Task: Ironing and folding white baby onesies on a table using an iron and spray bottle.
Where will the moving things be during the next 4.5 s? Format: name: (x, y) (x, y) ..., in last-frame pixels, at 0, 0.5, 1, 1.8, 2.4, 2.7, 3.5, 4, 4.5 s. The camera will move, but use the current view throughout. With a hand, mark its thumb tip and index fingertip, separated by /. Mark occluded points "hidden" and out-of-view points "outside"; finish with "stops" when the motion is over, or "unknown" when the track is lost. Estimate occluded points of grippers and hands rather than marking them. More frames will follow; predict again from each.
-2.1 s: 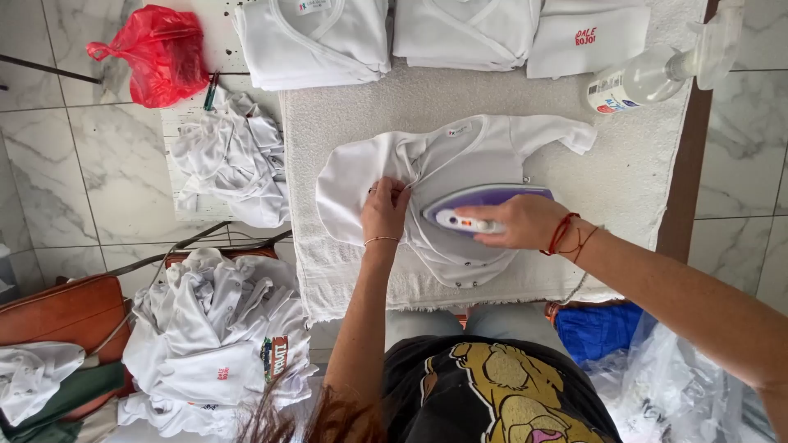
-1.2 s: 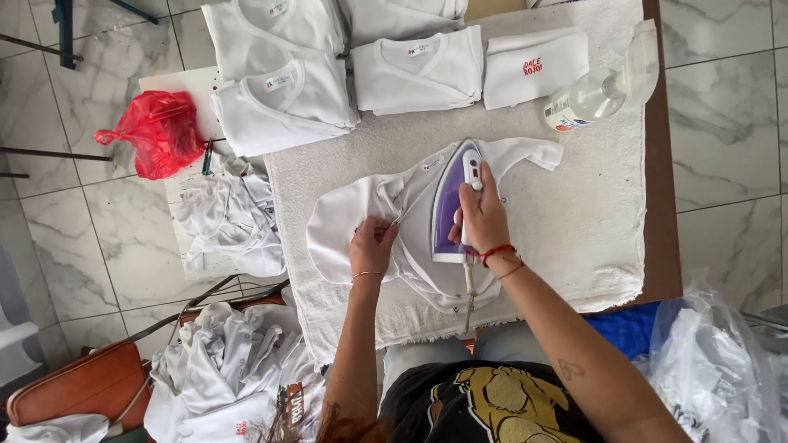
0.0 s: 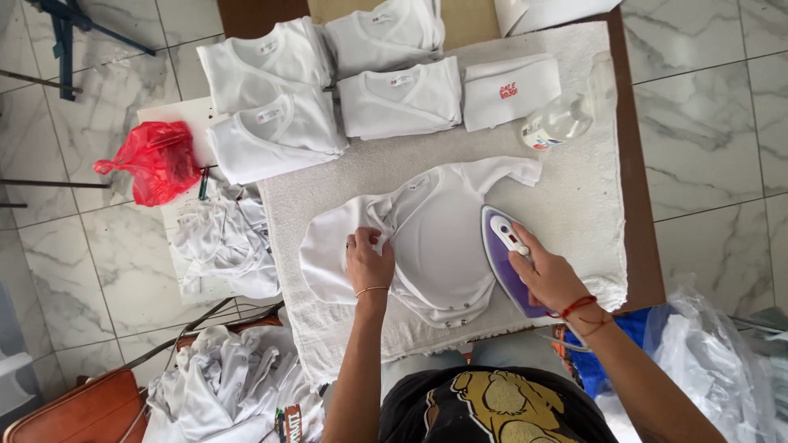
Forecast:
purple and white iron: (516, 265) (573, 241) (582, 243) (582, 243) (573, 251) (513, 248) (447, 280) (461, 263) (550, 270)
white baby onesie with teddy bear print: (419, 241) (429, 251) (421, 310) (391, 274) (405, 274) (401, 279) (399, 278) (398, 281) (378, 280)
left hand: (387, 245)/(376, 238) (469, 202)/(461, 188) (405, 305)/(398, 293) (453, 268)/(450, 239) (515, 270)/(515, 228) (410, 239)/(393, 239) (401, 241)/(390, 245) (401, 244)/(390, 247) (442, 257)/(436, 250)
right hand: (511, 258)/(512, 230) (557, 215)/(553, 193) (483, 289)/(492, 276) (497, 226)/(504, 217) (568, 234)/(595, 213) (497, 258)/(491, 235) (443, 272)/(449, 243) (458, 247)/(473, 223) (483, 250)/(474, 198)

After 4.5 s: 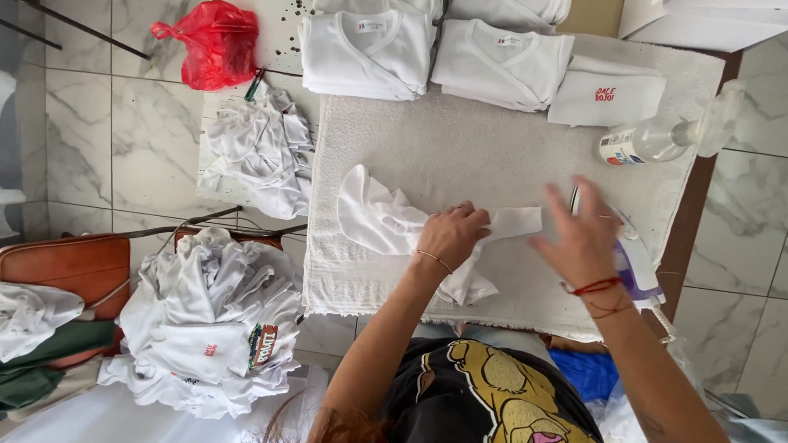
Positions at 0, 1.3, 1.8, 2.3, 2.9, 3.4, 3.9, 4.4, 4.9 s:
white baby onesie with teddy bear print: (416, 231) (493, 183) (410, 204) (454, 171) (480, 206) (481, 212) stops
clear spray bottle: (655, 139) (655, 139) (655, 139) (655, 139) (655, 139) (655, 139) (655, 139) (655, 139) (672, 160)
left hand: (488, 231)/(484, 222) (546, 280)/(528, 271) (454, 277)/(448, 274) (389, 160)/(394, 161) (440, 253)/(427, 258) (465, 294)/(448, 293) (464, 301)/(447, 305) (464, 309)/(450, 301) (464, 315)/(456, 311)
right hand: (531, 239)/(547, 184) (517, 76)/(477, 89) (479, 233)/(490, 236) (552, 173)/(578, 179) (543, 281)/(541, 250) (534, 289)/(552, 295) (532, 295)/(552, 297) (636, 228)/(670, 225) (705, 135)/(755, 127)

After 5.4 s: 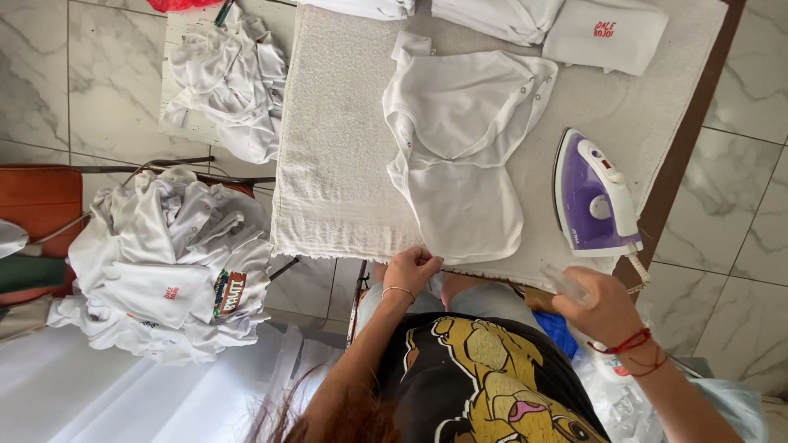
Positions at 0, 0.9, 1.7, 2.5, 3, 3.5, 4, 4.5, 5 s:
purple and white iron: (593, 197) (593, 197) (576, 197) (497, 219) (461, 230) (489, 195) (499, 232) (502, 254) (491, 255)
clear spray bottle: (591, 317) (669, 162) (630, 85) stops
left hand: (440, 263)/(433, 266) (393, 183)/(386, 187) (409, 170)/(396, 170) (396, 162)/(384, 158) (393, 165)/(382, 162) (458, 258)/(456, 229) (427, 245)/(421, 224) (421, 252)/(420, 259) (397, 200)/(385, 206)
right hand: (561, 302)/(569, 300) (705, 124)/(721, 113) (571, 199)/(590, 175) (490, 226)/(497, 190) (449, 253)/(435, 224) (483, 212)/(474, 180) (492, 256)/(479, 225) (496, 283)/(478, 253) (483, 284)/(466, 255)

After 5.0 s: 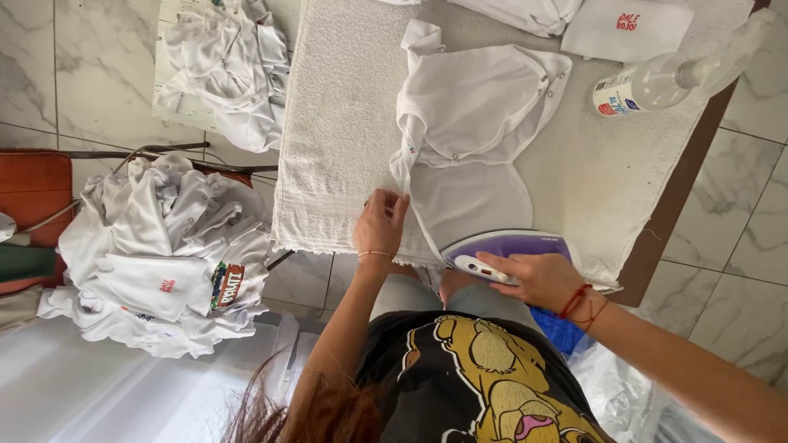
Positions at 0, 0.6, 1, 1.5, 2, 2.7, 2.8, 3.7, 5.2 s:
purple and white iron: (505, 257) (485, 252) (462, 236) (508, 221) (494, 205) (458, 214) (443, 207) (586, 225) (603, 214)
white baby onesie with teddy bear print: (470, 154) (472, 154) (468, 152) (471, 152) (466, 148) (470, 147) (471, 145) (479, 153) (441, 175)
left hand: (409, 198)/(395, 203) (408, 184)/(395, 180) (402, 180)/(389, 173) (405, 176)/(393, 174) (396, 174)/(385, 176) (410, 166)/(394, 155) (409, 162)/(392, 152) (424, 154)/(411, 147) (419, 139)/(420, 138)
right hand: (495, 286)/(478, 256) (471, 281)/(454, 254) (443, 258)/(427, 230) (500, 226)/(512, 193) (482, 217)/(483, 181) (451, 228)/(453, 195) (436, 212)/(443, 183) (590, 216)/(609, 193) (530, 143)/(528, 131)

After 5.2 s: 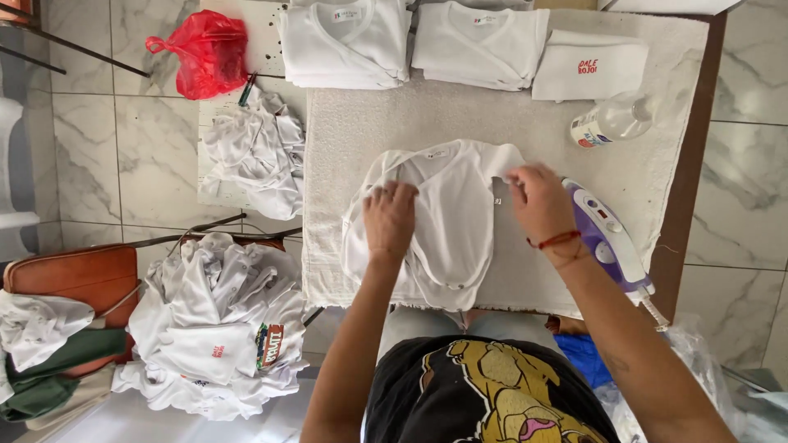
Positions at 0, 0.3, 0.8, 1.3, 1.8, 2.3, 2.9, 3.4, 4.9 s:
white baby onesie with teddy bear print: (437, 224) (431, 219) (428, 220) (441, 215) (448, 211) (450, 215) (450, 211) stops
left hand: (413, 196)/(413, 195) (449, 277)/(445, 273) (363, 238)/(346, 241) (469, 256)/(467, 239) (370, 172)/(384, 161) (501, 202)/(494, 191) (494, 205)/(487, 199) (489, 200)/(485, 197) (421, 168)/(402, 143)
right hand: (512, 185)/(508, 175) (487, 223)/(501, 222) (455, 256)/(452, 242) (506, 185)/(481, 201) (487, 209)/(494, 199) (502, 205)/(517, 192) (503, 196)/(505, 181) (505, 195)/(503, 186) (510, 160)/(545, 153)

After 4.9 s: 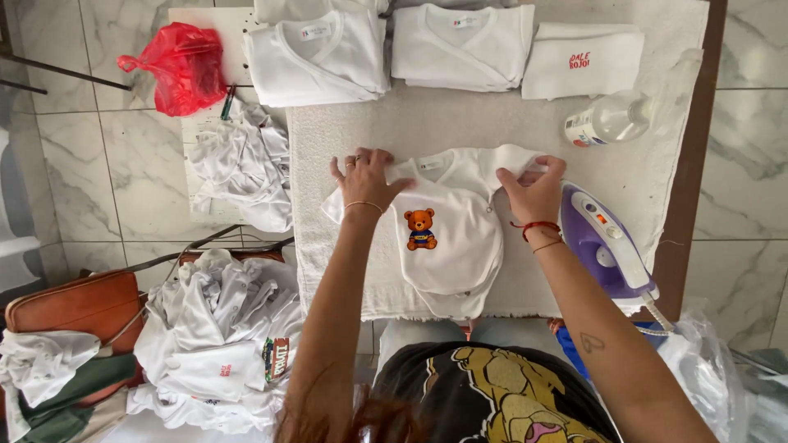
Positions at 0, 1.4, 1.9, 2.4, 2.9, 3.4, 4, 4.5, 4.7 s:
left hand: (409, 184)/(387, 160) (458, 303)/(454, 295) (447, 298)/(443, 293) (446, 296)/(440, 294) (447, 295)/(437, 294) (430, 281)/(423, 280) (448, 294)/(436, 291) (471, 232)/(465, 206) (450, 221)/(443, 183)
right hand: (500, 172)/(537, 162) (467, 302)/(464, 301) (461, 300)/(465, 296) (463, 294)/(471, 292) (462, 290)/(471, 283) (481, 272)/(478, 275) (487, 221)/(501, 215) (467, 223)/(456, 200) (464, 229)/(460, 203)

